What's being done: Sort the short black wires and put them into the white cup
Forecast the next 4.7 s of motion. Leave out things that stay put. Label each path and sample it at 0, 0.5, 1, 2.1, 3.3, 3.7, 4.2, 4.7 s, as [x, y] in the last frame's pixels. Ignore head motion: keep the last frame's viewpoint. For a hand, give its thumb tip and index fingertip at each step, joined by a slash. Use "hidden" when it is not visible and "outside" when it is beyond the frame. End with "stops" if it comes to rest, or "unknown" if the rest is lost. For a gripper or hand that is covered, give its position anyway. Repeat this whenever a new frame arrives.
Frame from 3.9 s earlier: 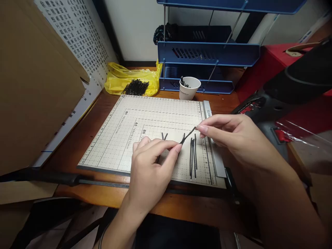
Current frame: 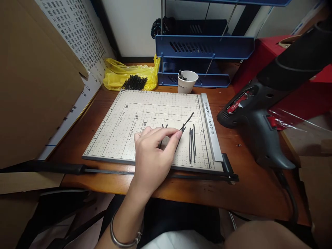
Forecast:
small bunch of black wires: [182, 129] [182, 128] [180, 135] [178, 139] stops
left hand: [177, 133]/[181, 137] [177, 134]/[182, 137] [180, 142]/[178, 154] [124, 197]/[123, 193] unknown

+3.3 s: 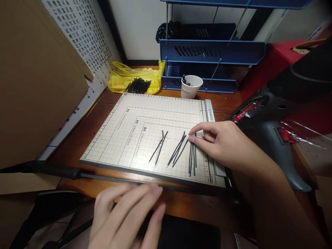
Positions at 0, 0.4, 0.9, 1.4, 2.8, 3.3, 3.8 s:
bundle of short black wires: [192, 158] [192, 158] [192, 158] [192, 158] [195, 154] [198, 154] [184, 147]
right hand: [192, 137]/[191, 138] [196, 134]/[197, 134] [197, 134]/[196, 136] [197, 134]/[194, 136] [195, 138]/[194, 136] [194, 135]/[191, 132] [197, 133]/[201, 138]

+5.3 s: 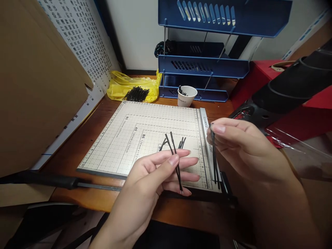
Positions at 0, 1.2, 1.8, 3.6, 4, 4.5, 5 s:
bundle of short black wires: [175, 159] [174, 155] [188, 159] [182, 165] [188, 167] stops
left hand: [183, 153]/[193, 154] [181, 149]/[188, 149] [196, 156]/[206, 157] [191, 161]/[194, 160] [196, 164]/[205, 165] [197, 159]/[206, 164] [197, 160]/[201, 159]
right hand: [205, 126]/[205, 137] [202, 125]/[202, 134] [185, 136]/[187, 139] unknown

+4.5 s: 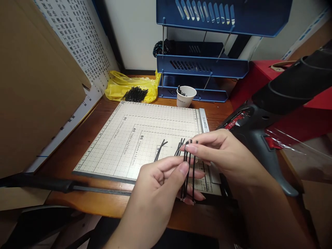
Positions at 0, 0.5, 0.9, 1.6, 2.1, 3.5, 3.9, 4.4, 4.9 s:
bundle of short black wires: [188, 171] [186, 170] [186, 168] [187, 170] [190, 172] [187, 178] [187, 181] [189, 176] [189, 159]
left hand: [195, 161]/[205, 167] [196, 163]/[200, 161] [195, 160]/[202, 160] [194, 161]/[200, 158] [200, 161]/[205, 161] [202, 160]/[215, 170] [200, 159]/[218, 176] [203, 167]/[216, 175] [156, 157]/[155, 152]
right hand: [182, 154]/[188, 166] [179, 147]/[170, 138] [179, 144]/[169, 135] [183, 144]/[178, 138] [183, 146]/[182, 144] [185, 155]/[185, 155] [183, 144]/[178, 147] [182, 148]/[180, 150] [187, 138]/[189, 143]

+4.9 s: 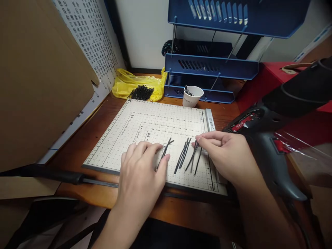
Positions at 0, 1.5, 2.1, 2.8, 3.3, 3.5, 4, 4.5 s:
bundle of short black wires: [195, 158] [193, 163] [184, 155] [174, 138] [176, 134] [173, 125] [170, 119] [190, 89]
pair of short black wires: [165, 150] [174, 144] [175, 156] hidden hidden hidden hidden hidden
left hand: [163, 154]/[162, 149] [168, 148]/[172, 150] [167, 149]/[172, 149] [157, 161]/[162, 163] [177, 141]/[178, 132] [175, 135]/[173, 119] [173, 127]/[177, 114] [165, 121]/[157, 103]
right hand: [194, 137]/[196, 143] [186, 141]/[184, 145] [187, 152]/[194, 155] [185, 145]/[181, 147] [175, 136]/[178, 142] [172, 127]/[166, 134] [169, 120]/[163, 123] [183, 85]/[184, 82]

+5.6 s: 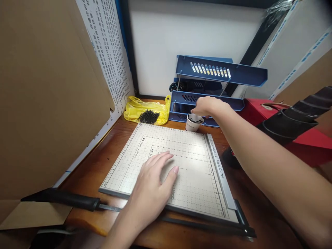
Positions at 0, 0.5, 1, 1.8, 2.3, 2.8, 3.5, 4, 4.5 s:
white paper cup: [194, 122] [194, 122] [194, 122] [188, 120] [180, 136] [179, 138] [180, 130] [188, 114] [189, 119]
bundle of short black wires: [195, 119] [195, 119] [193, 120] [190, 121] [182, 139] [181, 143] [190, 124] [213, 155] [213, 163]
left hand: [174, 164]/[173, 155] [144, 113]/[141, 111] [144, 115]/[140, 112] [173, 127]/[167, 107] [185, 147]/[184, 127] [184, 148]/[186, 131] [186, 140]/[183, 122] [193, 123]/[185, 112] [187, 127]/[180, 109]

